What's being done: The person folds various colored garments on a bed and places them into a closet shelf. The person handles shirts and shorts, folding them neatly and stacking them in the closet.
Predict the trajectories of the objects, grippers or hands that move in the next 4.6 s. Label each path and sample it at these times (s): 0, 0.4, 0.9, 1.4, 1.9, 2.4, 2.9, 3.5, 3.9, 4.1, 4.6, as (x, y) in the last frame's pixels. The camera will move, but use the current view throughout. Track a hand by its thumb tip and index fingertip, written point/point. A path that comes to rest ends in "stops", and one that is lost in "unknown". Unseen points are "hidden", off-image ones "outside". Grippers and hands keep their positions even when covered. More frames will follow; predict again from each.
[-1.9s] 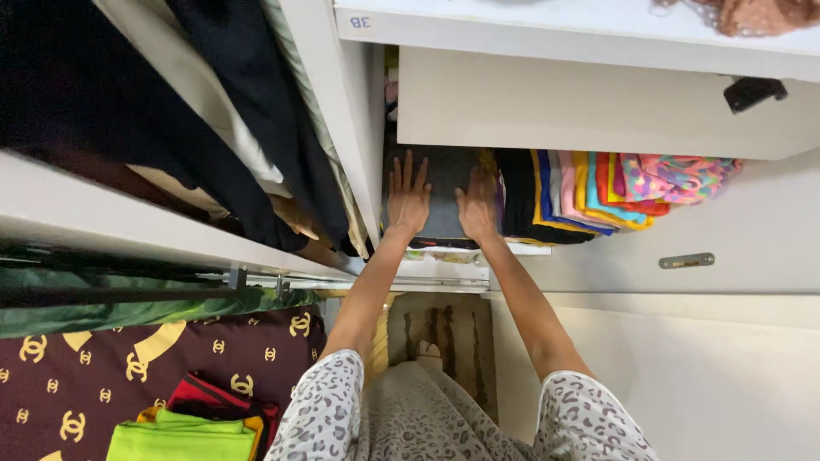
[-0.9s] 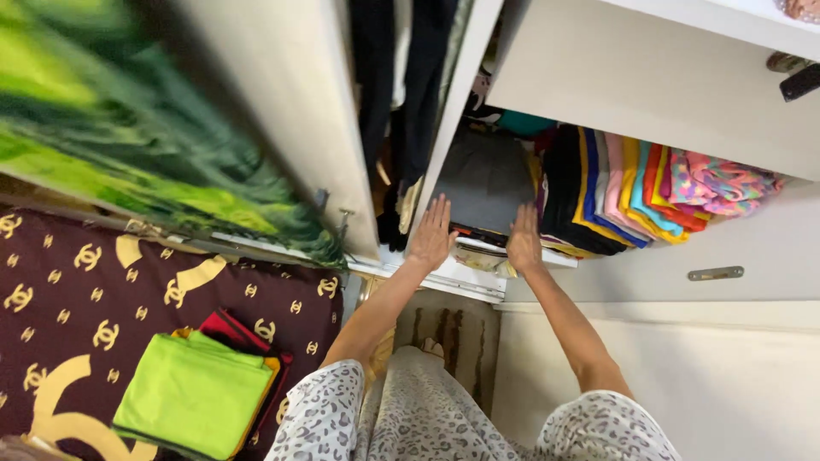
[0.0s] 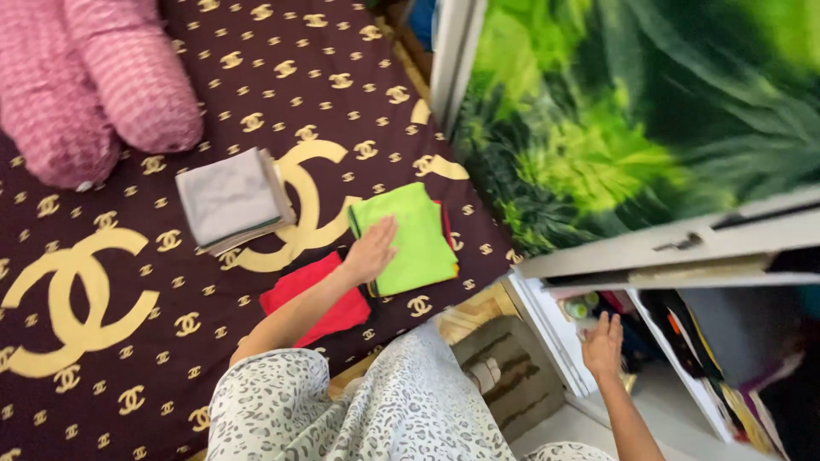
red folded garment: (320, 302) (320, 302) (320, 302) (320, 302) (306, 286) (297, 288) (292, 290) (269, 283) (185, 317) (198, 333) (203, 333)
left hand: (399, 249)/(397, 223) (304, 277)/(295, 256) (291, 312)/(273, 295) (283, 306)/(274, 311) (279, 313)/(269, 313) (272, 294)/(263, 304) (294, 309)/(302, 326) (271, 288)/(278, 290) (203, 315)/(199, 322) (223, 336)/(219, 346) (271, 310)/(284, 312)
right hand: (588, 333)/(606, 311) (502, 266)/(508, 247) (374, 272)/(366, 256) (370, 272)/(361, 258) (337, 273)/(340, 256) (330, 273)/(340, 253) (314, 272)/(321, 269) (335, 231)/(339, 229) (361, 246)/(359, 239) (345, 272)/(341, 260) (344, 288)/(320, 276)

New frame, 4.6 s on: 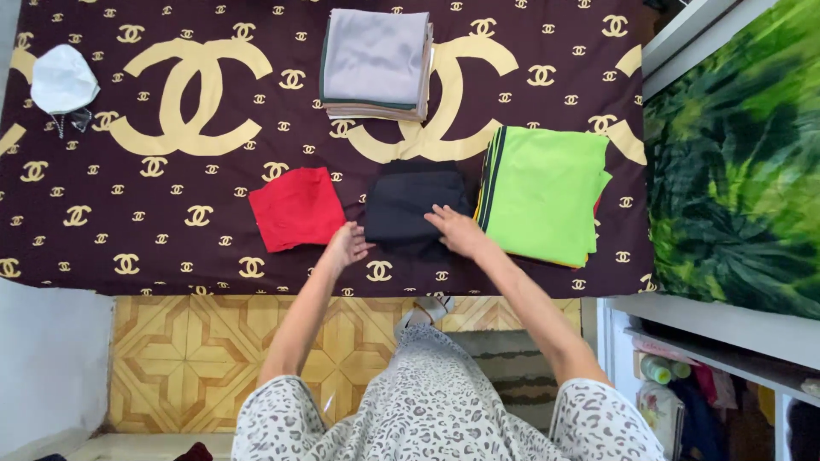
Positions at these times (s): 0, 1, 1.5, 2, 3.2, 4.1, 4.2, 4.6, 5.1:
dark navy folded garment: (413, 210) (404, 183) (405, 183) (431, 113) (428, 171) stops
black shorts: (420, 166) (421, 236) (418, 237) (417, 219) (531, 197) (553, 205) (549, 210) (551, 211) (614, 243)
left hand: (358, 220)/(367, 228) (407, 227)/(387, 231) (412, 227)/(395, 228) (409, 222)/(392, 225) (499, 200)/(482, 182) (470, 177)/(495, 198) (476, 173)/(501, 186) (518, 205)/(503, 189) (517, 201)/(516, 180)
right hand: (444, 241)/(427, 216) (435, 207)/(429, 194) (433, 210)/(424, 193) (453, 148)/(454, 125) (626, 212)/(631, 196) (504, 193)/(533, 177) (521, 198)/(536, 183) (559, 207)/(559, 202) (603, 245)/(605, 236)

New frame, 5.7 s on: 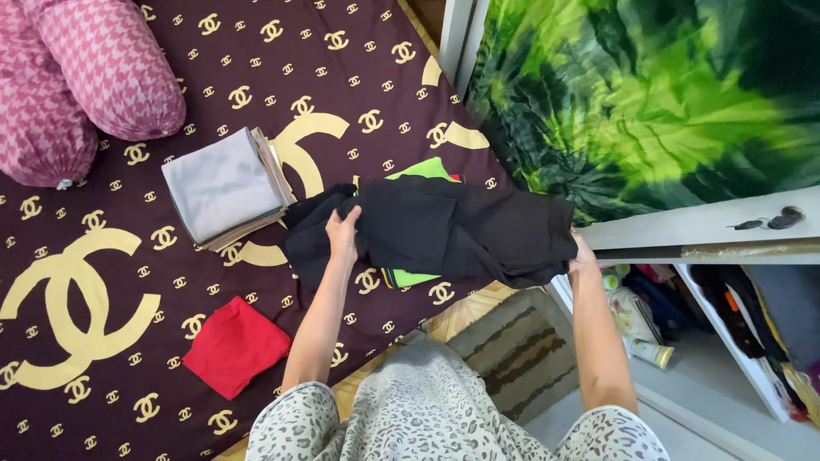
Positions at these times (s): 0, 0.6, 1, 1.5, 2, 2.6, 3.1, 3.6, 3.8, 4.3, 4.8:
black shorts: (461, 230) (464, 231) (463, 229) (471, 233) (469, 230) (450, 233) (457, 234) (468, 224) (467, 221) (452, 220) (418, 225)
left hand: (360, 206)/(351, 200) (436, 219)/(430, 205) (542, 257)/(552, 240) (461, 242)/(480, 236) (439, 223)/(446, 201) (394, 229)/(375, 216) (397, 211)/(385, 210) (389, 222)/(369, 207) (390, 242)/(383, 230) (385, 260)/(371, 229) (375, 257)/(370, 231)
right hand: (517, 224)/(514, 211) (549, 230)/(546, 217) (577, 209)/(542, 213) (545, 232)/(547, 221) (556, 226)/(547, 233) (519, 216)/(525, 229) (533, 234)/(536, 235) (551, 231)/(555, 217) (554, 229)/(559, 214) (513, 214)/(532, 181) (380, 266)/(385, 217)

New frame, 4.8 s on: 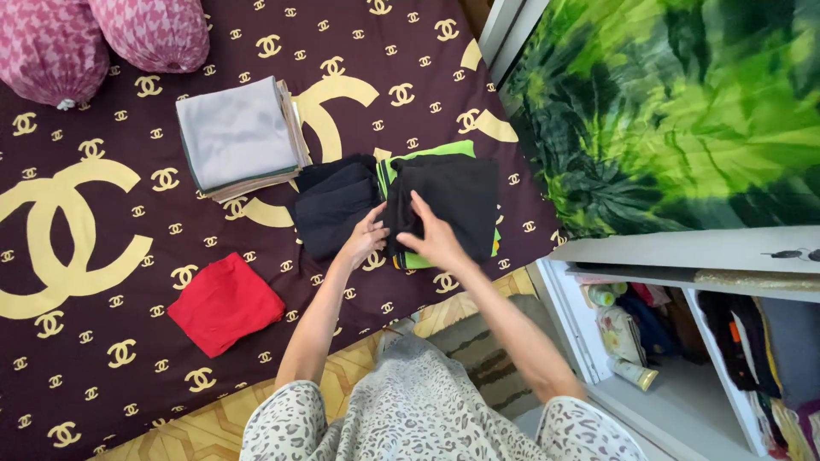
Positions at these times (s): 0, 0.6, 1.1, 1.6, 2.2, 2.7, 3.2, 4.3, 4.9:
black shorts: (446, 205) (446, 207) (442, 203) (436, 201) (434, 202) (434, 201) (437, 200) (545, 208) (709, 352)
left hand: (389, 232)/(388, 204) (399, 248)/(398, 211) (398, 228)/(400, 228) (409, 253)/(411, 228) (397, 234)/(396, 236) (378, 235)/(387, 235) (399, 230)/(384, 229) (509, 212)/(496, 208) (655, 330)/(646, 319)
right hand: (399, 239)/(413, 191) (462, 258)/(484, 218) (484, 250)/(479, 246) (450, 255)/(448, 232) (458, 244)/(453, 243) (456, 254)/(460, 244) (457, 234)/(472, 221) (587, 235)/(584, 233) (792, 395)/(765, 378)

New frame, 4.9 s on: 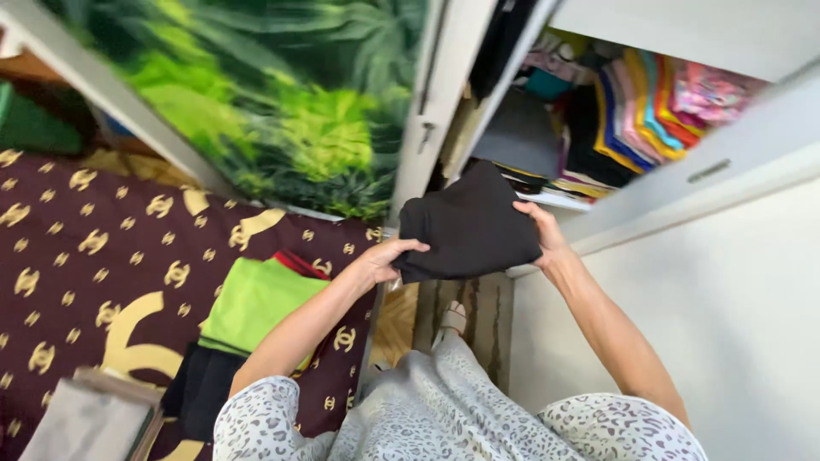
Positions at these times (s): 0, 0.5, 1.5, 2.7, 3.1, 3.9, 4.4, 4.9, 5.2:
black shorts: (468, 228) (556, 182) (542, 124) (548, 106) stops
left hand: (432, 250)/(431, 244) (531, 187)/(525, 169) (509, 112)/(523, 78) (527, 137)/(530, 131) (540, 122)/(538, 124) (518, 137)/(533, 124) (511, 134)/(530, 125) (528, 113)/(529, 117) (524, 119)/(524, 123)
right hand: (513, 205)/(503, 207) (597, 179)/(588, 176) (556, 128)/(575, 121) (561, 147)/(565, 136) (562, 146)/(569, 137) (572, 151)/(576, 136) (571, 150)/(584, 126) (569, 153)/(587, 122) (571, 164)/(586, 141)

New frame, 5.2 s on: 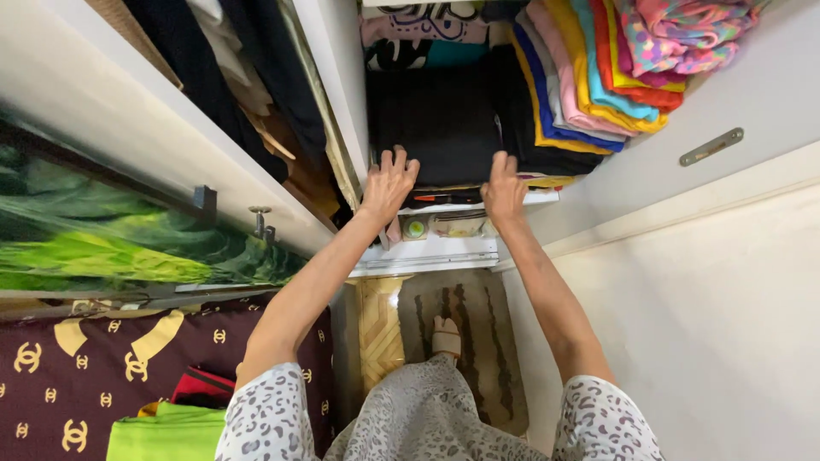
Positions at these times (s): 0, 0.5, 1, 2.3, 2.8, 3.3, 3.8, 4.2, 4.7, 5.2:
black shorts: (433, 128) (429, 131) (425, 134) (423, 158) (435, 173) (435, 173) (435, 173) (435, 173) (435, 173) hidden
left hand: (401, 162)/(403, 169) (398, 189)/(394, 156) (412, 151)/(397, 121) (403, 159)/(390, 130) (398, 179)/(380, 155) (330, 372)/(317, 335) outside/(248, 458) outside outside outside
right hand: (490, 185)/(498, 155) (481, 194)/(488, 170) (453, 134)/(465, 110) (431, 115)/(443, 117) (452, 144)/(461, 132) (522, 271)/(522, 269) (482, 332)/(489, 325) (413, 335)/(430, 323) (344, 339)/(362, 322) (311, 367)/(336, 349)

